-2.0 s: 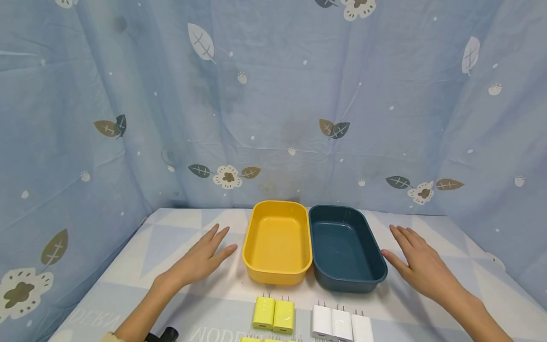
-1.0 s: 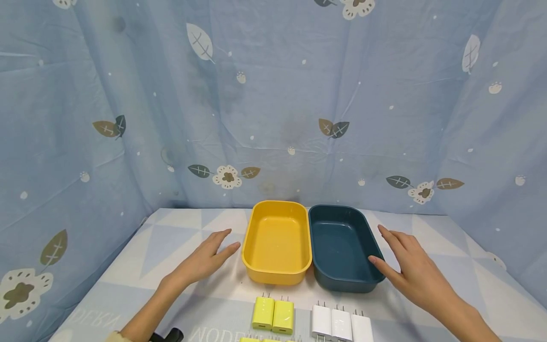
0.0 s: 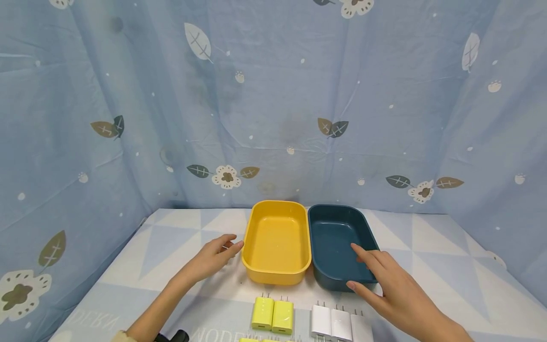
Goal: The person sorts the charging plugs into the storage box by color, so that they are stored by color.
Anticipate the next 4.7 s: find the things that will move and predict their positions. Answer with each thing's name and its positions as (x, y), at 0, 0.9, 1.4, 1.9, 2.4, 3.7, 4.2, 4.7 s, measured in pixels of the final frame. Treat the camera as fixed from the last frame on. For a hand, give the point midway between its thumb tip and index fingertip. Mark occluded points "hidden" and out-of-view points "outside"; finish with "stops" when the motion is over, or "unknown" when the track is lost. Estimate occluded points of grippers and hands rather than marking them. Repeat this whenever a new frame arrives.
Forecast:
right hand: (346, 266) (324, 290) (314, 299) (304, 308) (295, 315) (281, 322) stops

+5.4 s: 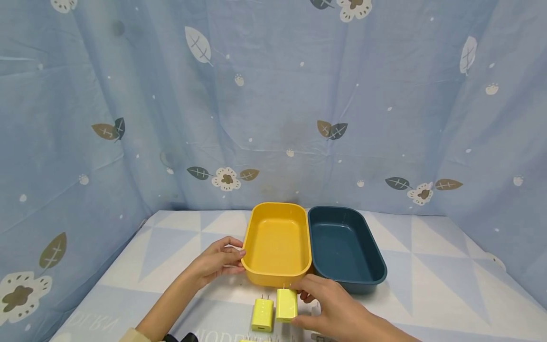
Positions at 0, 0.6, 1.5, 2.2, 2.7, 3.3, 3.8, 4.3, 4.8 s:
yellow charging plug: (286, 305) (283, 279) (273, 252) (265, 255) (257, 254) (256, 257) stops
right hand: (284, 307) (283, 282) (275, 254) (265, 257) (258, 256) (256, 260) (258, 253) (264, 259) (263, 287)

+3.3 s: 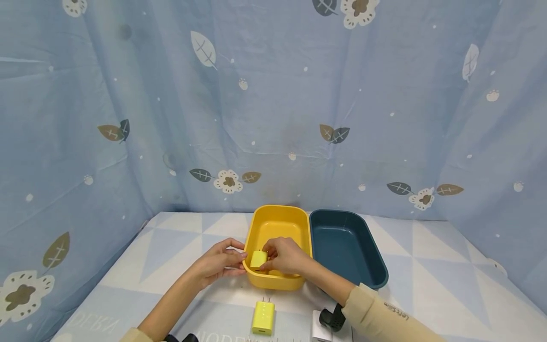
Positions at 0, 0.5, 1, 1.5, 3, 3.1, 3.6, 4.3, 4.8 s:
yellow charging plug: (264, 317) (264, 317) (264, 317) (264, 317) (264, 318) (263, 318) (265, 318) (269, 306) (273, 279)
right hand: (258, 262) (259, 255) (266, 261) (265, 289) (264, 321) (264, 321) (264, 321) (268, 307) (273, 282)

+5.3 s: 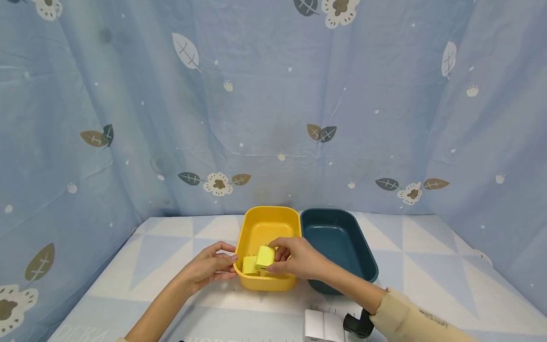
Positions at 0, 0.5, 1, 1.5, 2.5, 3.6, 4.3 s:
right hand: (265, 260) (266, 260) (265, 262) (266, 264) (266, 264) outside outside

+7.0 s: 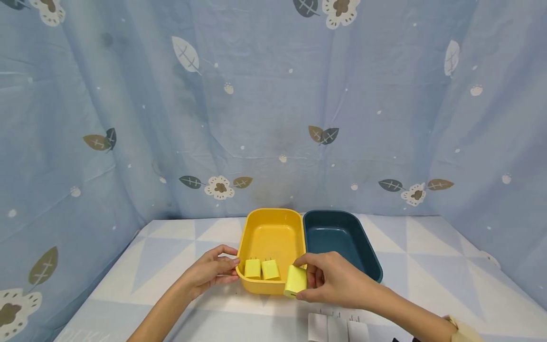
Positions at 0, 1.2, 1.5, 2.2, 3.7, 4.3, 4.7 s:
yellow charging plug: (296, 281) (288, 261) (287, 261) (287, 271) stops
right hand: (292, 286) (285, 263) (285, 263) (287, 263) (283, 319) (279, 339) outside

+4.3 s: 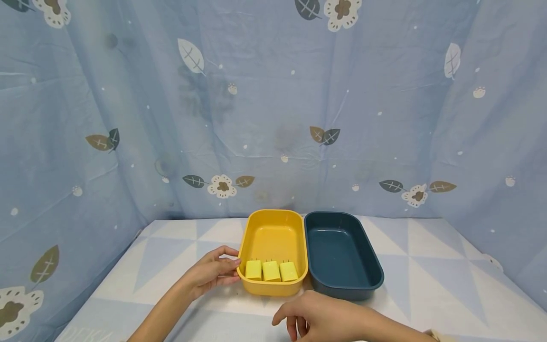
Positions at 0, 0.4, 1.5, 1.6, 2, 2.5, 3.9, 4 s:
right hand: (279, 338) outside outside outside outside outside (274, 337) (276, 332)

